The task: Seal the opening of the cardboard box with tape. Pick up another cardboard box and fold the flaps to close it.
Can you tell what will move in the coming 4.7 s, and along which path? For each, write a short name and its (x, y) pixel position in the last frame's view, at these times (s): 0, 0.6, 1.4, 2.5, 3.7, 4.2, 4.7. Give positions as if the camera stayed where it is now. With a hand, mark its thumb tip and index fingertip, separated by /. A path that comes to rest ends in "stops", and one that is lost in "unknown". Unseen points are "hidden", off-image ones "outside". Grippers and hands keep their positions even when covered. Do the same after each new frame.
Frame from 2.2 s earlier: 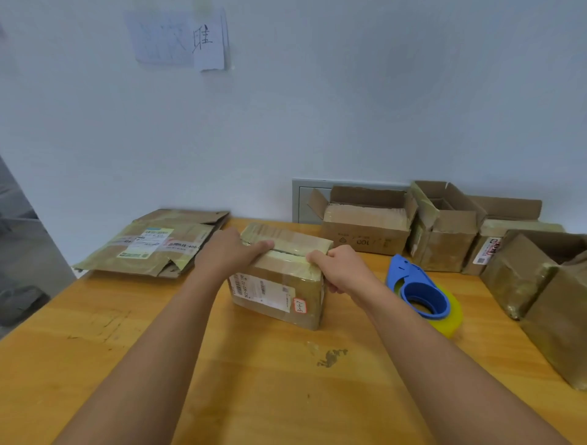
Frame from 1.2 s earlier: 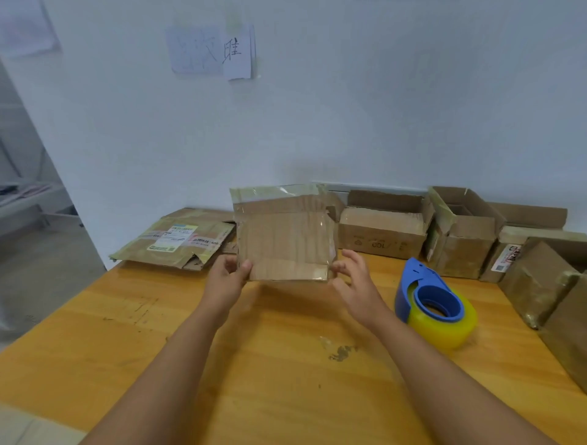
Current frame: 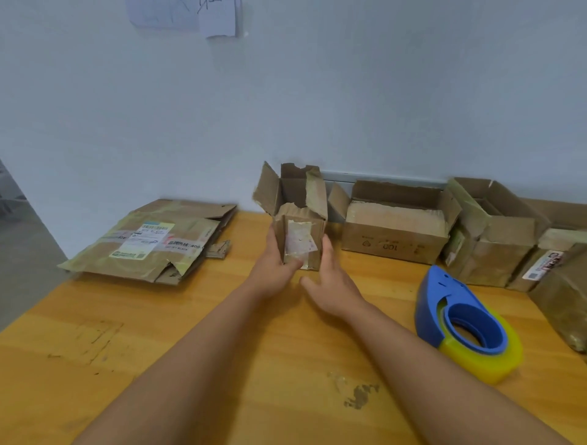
small cardboard box with white label: (298, 220) (382, 321) stops
cardboard box with white printed tape stripe: (154, 241) (154, 241) (147, 238) (176, 329) (350, 347) (348, 344) (347, 337)
left hand: (304, 257)/(274, 219) (247, 261)/(230, 224) (149, 275)/(165, 244) outside (271, 289)/(266, 238) (273, 296)/(282, 248) (275, 283)/(286, 263)
right hand: (301, 277)/(324, 233) (275, 290)/(283, 247) (217, 317)/(229, 289) (246, 295)/(305, 238) (417, 348)/(456, 263) (429, 316)/(428, 284) (440, 303)/(425, 280)

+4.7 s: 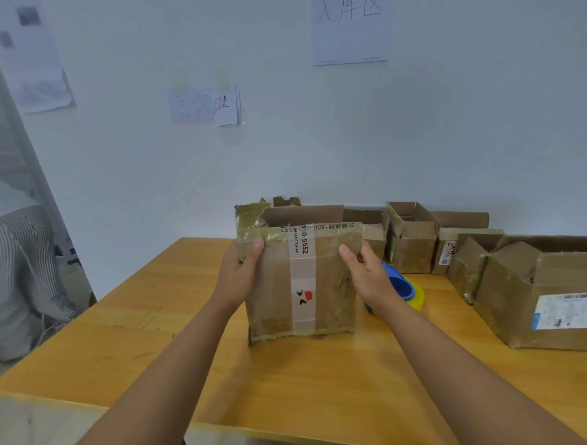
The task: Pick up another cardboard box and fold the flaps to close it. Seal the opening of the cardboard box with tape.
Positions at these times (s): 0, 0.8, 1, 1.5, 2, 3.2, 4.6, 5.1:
blue tape dispenser with yellow tape roll: (404, 289) (404, 289) (404, 289) (404, 289) (404, 289) (404, 289) (380, 287) (379, 286)
left hand: (259, 235)/(266, 234) (262, 241)/(253, 214) (261, 239)/(256, 218) (261, 239)/(266, 222) (290, 250)/(274, 230) (310, 269)/(306, 233) (317, 263)/(305, 227) (310, 265)/(304, 238)
right hand: (340, 246)/(338, 241) (336, 238)/(355, 196) (332, 233)/(343, 202) (339, 238)/(334, 238) (324, 258)/(332, 231) (308, 269)/(321, 231) (372, 271)/(384, 270) (374, 270)/(393, 270)

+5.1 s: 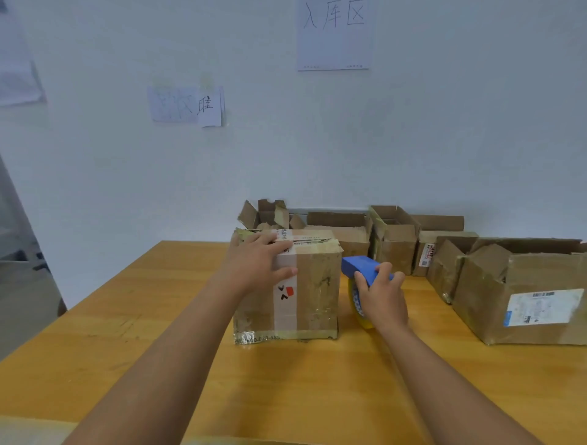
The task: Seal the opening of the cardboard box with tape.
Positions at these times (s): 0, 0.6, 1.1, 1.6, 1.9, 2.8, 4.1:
blue tape dispenser with yellow tape roll: (363, 288) (301, 187) (275, 192) (274, 183) (276, 185) (277, 176) (255, 199)
left hand: (296, 268)/(291, 241) (278, 246)/(279, 241) (277, 244)/(272, 243) (250, 197)/(263, 214) (252, 194)/(263, 208) (219, 219)/(219, 223) (257, 242)/(249, 235)
right hand: (359, 272)/(377, 272) (325, 173)/(333, 167) (310, 182)/(305, 177) (312, 183)/(306, 177) (313, 183)/(307, 177) (298, 174)/(292, 168) (287, 184)/(284, 179)

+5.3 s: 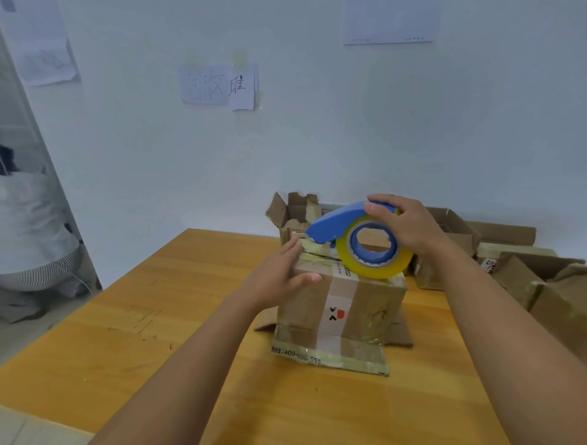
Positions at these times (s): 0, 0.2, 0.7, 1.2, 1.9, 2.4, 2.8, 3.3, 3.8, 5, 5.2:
cardboard box with white printed tape stripe: (338, 305) (336, 309) (336, 310) (331, 304) (329, 300) (330, 299) (330, 299) (325, 294) stops
blue tape dispenser with yellow tape roll: (367, 239) (357, 243) (352, 241) (394, 245) (382, 245) (412, 253) (415, 263) (403, 264) (411, 270) (436, 299) (476, 320)
left hand: (322, 276)/(301, 238) (313, 280)/(297, 247) (327, 283)/(312, 254) (312, 278)/(318, 248) (338, 279)/(330, 255) (346, 284)/(337, 247) (360, 292)/(349, 250) (370, 296)/(357, 254) (373, 296)/(362, 254) (376, 290)/(377, 261) (376, 289)/(383, 263)
right hand: (367, 202)/(364, 197) (353, 209)/(352, 201) (347, 205)/(345, 201) (393, 215)/(387, 205) (377, 210)/(377, 204) (407, 219)/(402, 212) (420, 233)/(414, 222) (407, 231)/(403, 221) (423, 246)/(414, 227) (455, 291)/(455, 264) (499, 310)/(494, 279)

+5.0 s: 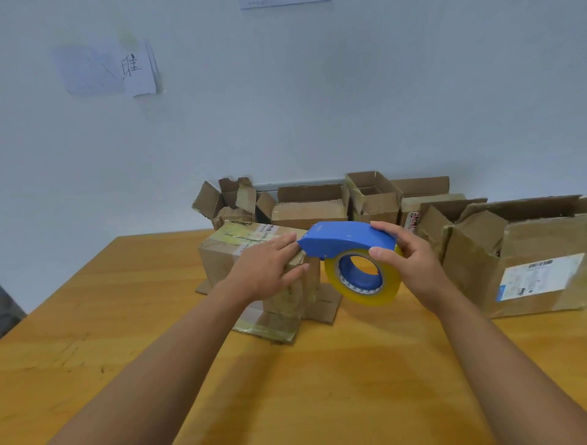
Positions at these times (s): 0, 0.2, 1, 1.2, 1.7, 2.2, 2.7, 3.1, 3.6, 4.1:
cardboard box with white printed tape stripe: (261, 275) (264, 277) (264, 275) (264, 275) (269, 281) (259, 290) (283, 312) (289, 296) stops
blue tape dispenser with yellow tape roll: (356, 261) (390, 273) (377, 278) (379, 273) (375, 274) (349, 283) (364, 276) (364, 284) stops
left hand: (307, 263)/(306, 234) (306, 262)/(311, 235) (314, 253)/(318, 251) (311, 254)/(309, 234) (307, 261)/(309, 255) (300, 283)/(291, 254) (296, 307)/(300, 264) (306, 285)/(302, 255) (308, 286)/(303, 251) (306, 295)/(303, 253)
right hand: (370, 250)/(369, 224) (407, 260)/(401, 232) (364, 243)/(367, 237) (376, 249)/(390, 234) (374, 257)/(394, 242) (346, 266)/(367, 247) (365, 259)/(387, 240) (364, 271)/(388, 251) (365, 266)/(384, 249) (363, 269)/(388, 254)

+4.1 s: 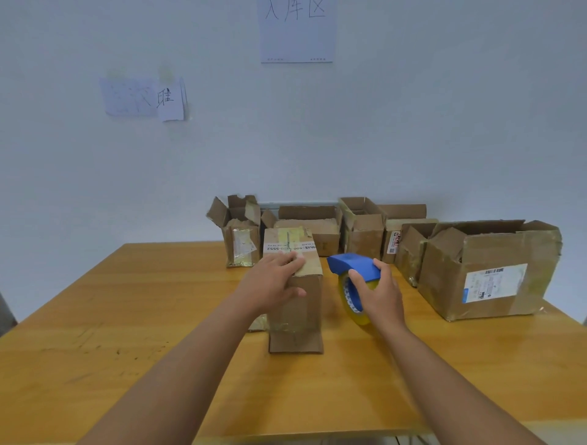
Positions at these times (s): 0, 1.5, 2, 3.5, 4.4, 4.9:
blue tape dispenser with yellow tape roll: (356, 285) (327, 236) (327, 237) (370, 274) (348, 278) (346, 281)
left hand: (305, 289)/(304, 255) (282, 227)/(292, 236) (283, 237)/(286, 238) (274, 267)/(273, 272) (281, 283)/(286, 264) (302, 288)/(291, 265)
right hand: (353, 270)/(374, 260) (349, 214)/(339, 202) (349, 214)/(338, 202) (382, 253)/(367, 235) (363, 255)/(350, 239) (361, 261)/(352, 245)

